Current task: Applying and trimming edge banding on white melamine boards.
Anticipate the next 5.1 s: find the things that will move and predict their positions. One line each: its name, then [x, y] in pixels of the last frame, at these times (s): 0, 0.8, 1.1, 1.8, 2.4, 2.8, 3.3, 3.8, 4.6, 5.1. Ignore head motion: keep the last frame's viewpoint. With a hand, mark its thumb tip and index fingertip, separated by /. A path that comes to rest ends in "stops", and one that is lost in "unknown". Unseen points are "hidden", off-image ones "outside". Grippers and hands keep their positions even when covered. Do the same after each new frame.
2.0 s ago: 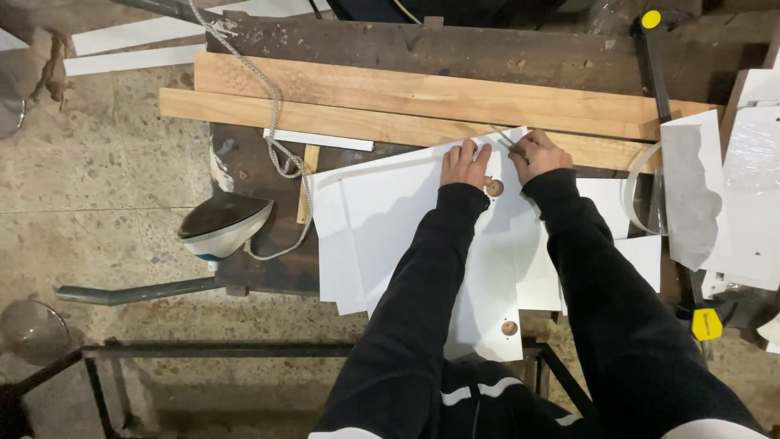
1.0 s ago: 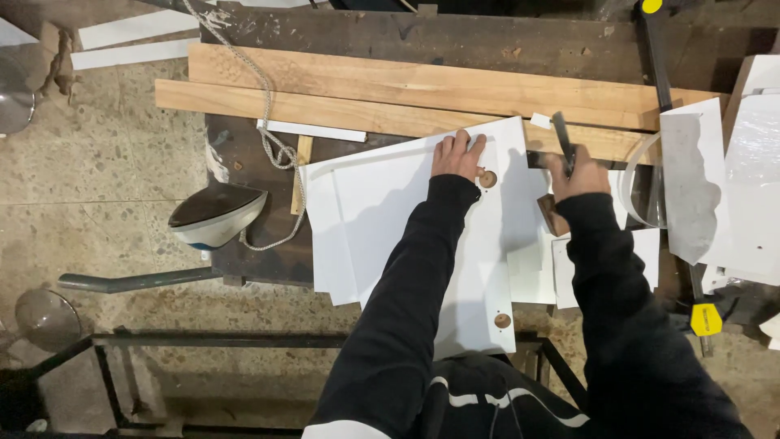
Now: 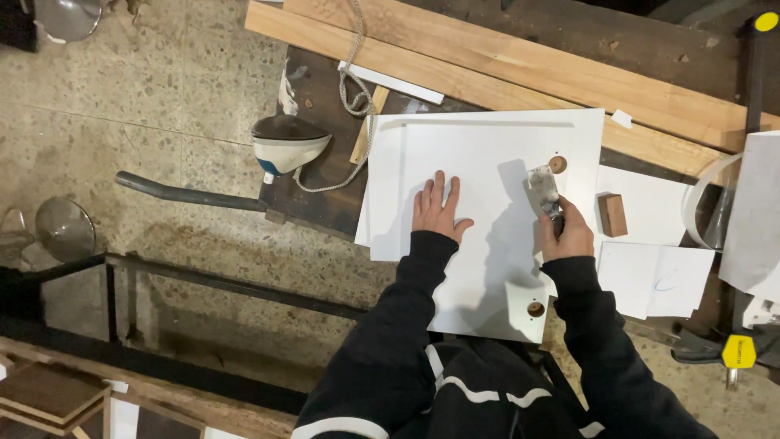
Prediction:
white melamine board with two hinge holes: [487, 222] [496, 229] [498, 229] [494, 233] [465, 218] [480, 218] [482, 229] [457, 232] [435, 218] [435, 218]
metal putty knife: [548, 198] [577, 219] [575, 217] [574, 213] [414, 222] [396, 213] [383, 251] [374, 231] [379, 212] [382, 211]
left hand: [470, 221]/[454, 178] [466, 216]/[418, 176] [467, 216]/[419, 178] [459, 256]/[426, 223] [363, 162]/[384, 141] [389, 184]/[408, 156] [407, 166]/[421, 167] [385, 169]/[406, 175] [389, 175]/[414, 181] [387, 172]/[414, 180]
right hand: [544, 216]/[560, 198] [552, 239]/[584, 221] [542, 244]/[567, 221] [549, 232]/[573, 219] [408, 245]/[422, 223] [394, 244]/[405, 231] [385, 273]/[393, 262] [372, 250]/[382, 244] [378, 234]/[389, 224] [380, 232]/[390, 223]

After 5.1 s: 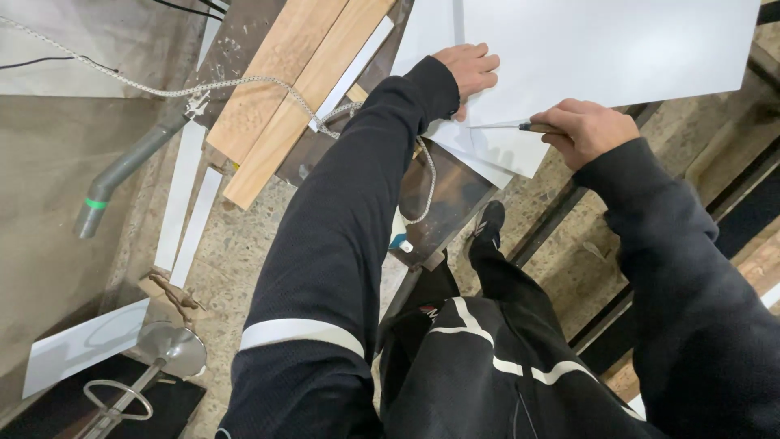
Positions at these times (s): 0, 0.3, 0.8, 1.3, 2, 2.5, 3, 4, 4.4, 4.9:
left hand: [453, 114]/[480, 83] [453, 114]/[478, 83] [451, 114]/[476, 83] [450, 112]/[475, 83] [489, 149]/[467, 138] [482, 144]/[476, 136] stops
right hand: [544, 137]/[537, 121] [541, 131]/[535, 117] [543, 131]/[535, 118] [540, 123]/[532, 116] [558, 131]/[533, 116] [561, 130]/[528, 112] [556, 132]/[530, 112] [560, 129]/[539, 113] stops

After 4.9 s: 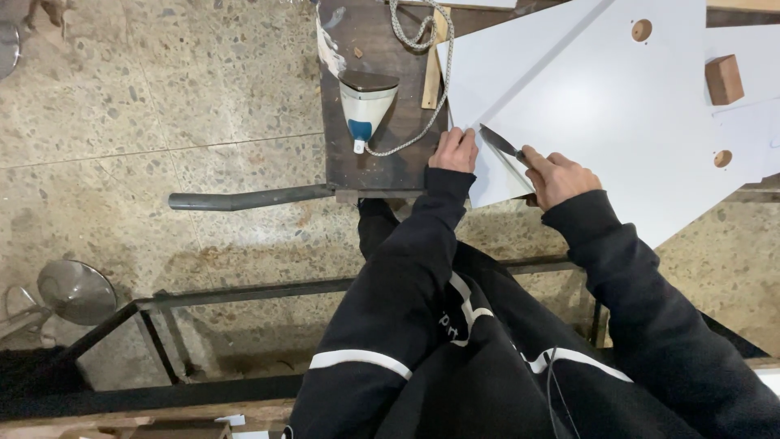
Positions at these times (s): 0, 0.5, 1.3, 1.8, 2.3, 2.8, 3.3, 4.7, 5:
white melamine board with two hinge holes: [625, 135] [625, 135] [625, 135] [625, 135] [625, 135] [656, 129] [645, 137] [566, 188] [566, 188]
metal putty knife: [505, 145] [504, 143] [486, 133] [523, 138] [597, 234] [606, 213] [533, 196] [459, 188] [458, 187]
left hand: [472, 141]/[472, 131] [473, 142]/[474, 133] [474, 141]/[473, 133] [453, 158]/[452, 153] [424, 172]/[417, 156] [494, 132]/[494, 107] [478, 143]/[486, 134] [478, 129]/[502, 130] [477, 131]/[501, 130]
right hand: [528, 171]/[528, 146] [524, 165]/[523, 144] [503, 147]/[509, 143] [549, 160]/[555, 147] [626, 263]/[622, 259] [592, 239]/[599, 262] [520, 227]/[541, 208] [433, 214]/[459, 196] [429, 214]/[458, 193]

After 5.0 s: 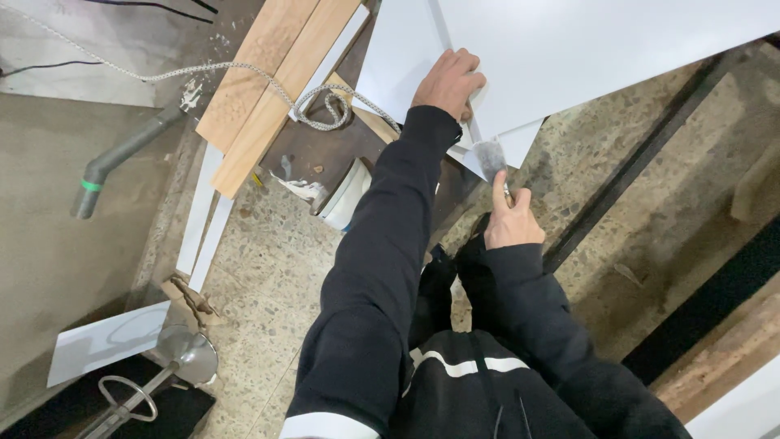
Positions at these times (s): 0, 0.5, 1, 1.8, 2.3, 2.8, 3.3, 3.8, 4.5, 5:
metal putty knife: [494, 166] [494, 160] [520, 162] [496, 162] [494, 161] [493, 162] [492, 162] [492, 150] [491, 149] [494, 143]
left hand: [459, 109]/[474, 87] [462, 109]/[477, 85] [465, 93]/[481, 78] [459, 166]/[471, 136] [456, 173]/[472, 136] [455, 173]/[472, 137] [458, 174]/[472, 138] [459, 174]/[472, 138] [474, 4]/outside [447, 54]/[483, 20]
right hand: [497, 212]/[499, 172] [497, 207]/[501, 167] [515, 207]/[527, 174] [495, 207]/[501, 174] [496, 210]/[500, 175] [494, 208]/[500, 174] [493, 207]/[499, 174] [494, 195]/[499, 162] [487, 190]/[493, 157] [491, 189]/[495, 153]

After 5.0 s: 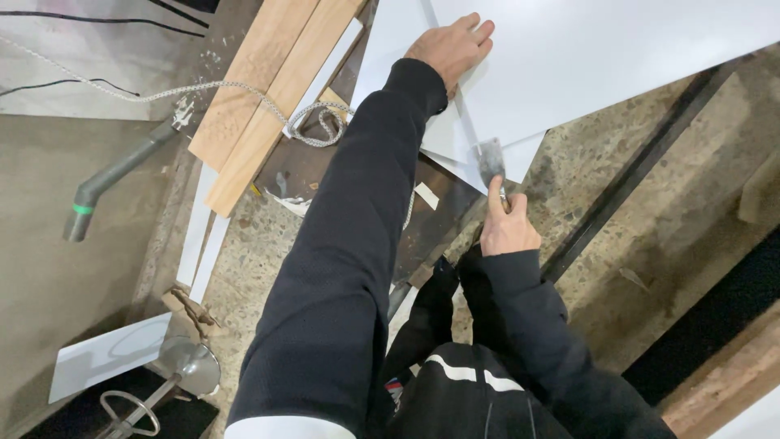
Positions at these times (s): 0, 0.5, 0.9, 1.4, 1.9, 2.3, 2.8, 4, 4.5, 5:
white melamine board with two hinge holes: [609, 39] [609, 39] [609, 39] [609, 39] [609, 39] [609, 39] [609, 39] outside outside outside
metal putty knife: [494, 167] [482, 164] [476, 152] [471, 142] [476, 156] [483, 147] [477, 143] [667, 118] [690, 75] outside
left hand: [444, 75]/[481, 42] [443, 72]/[482, 38] [441, 86]/[484, 38] [440, 86]/[485, 38] [462, 59]/[476, 47] [480, 156]/[464, 149] [475, 153]/[469, 157] [500, 156]/[484, 159] [456, 53]/outside [451, 94]/[398, 48]
right hand: [492, 213]/[495, 177] [482, 213]/[482, 178] [478, 199]/[479, 166] [479, 187]/[479, 157] [475, 185]/[496, 162] [493, 189]/[507, 170] [483, 192]/[500, 171] [616, 136]/[634, 152] [618, 107]/[656, 93] [658, 55]/[687, 49]

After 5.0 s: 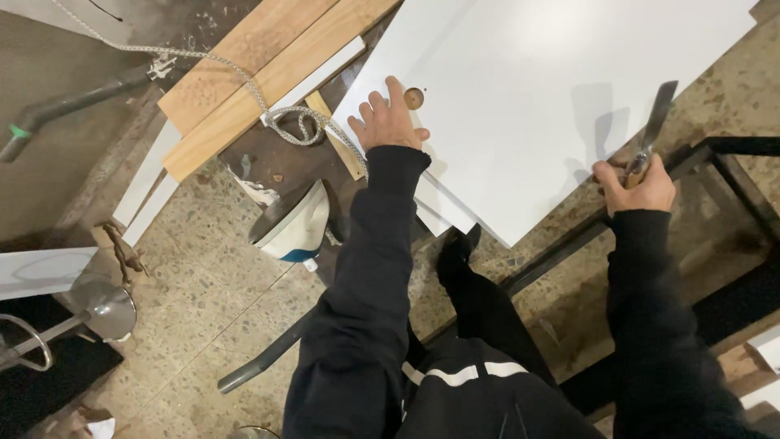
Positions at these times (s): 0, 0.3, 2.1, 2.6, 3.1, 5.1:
white melamine board with two hinge holes: [561, 85] [542, 112] [506, 158] stops
metal putty knife: [651, 134] [571, 255] [495, 253] [489, 248] [484, 243] [416, 165]
left hand: [425, 135]/[388, 79] [477, 150]/[491, 97] [443, 122]/[457, 93] [437, 121]/[475, 93] [439, 119]/[477, 90] unknown
right hand: [600, 162]/[623, 165] [561, 280]/[574, 283] [493, 276]/[512, 258] [488, 272]/[503, 265] [483, 265]/[497, 258] [416, 194]/[434, 184]

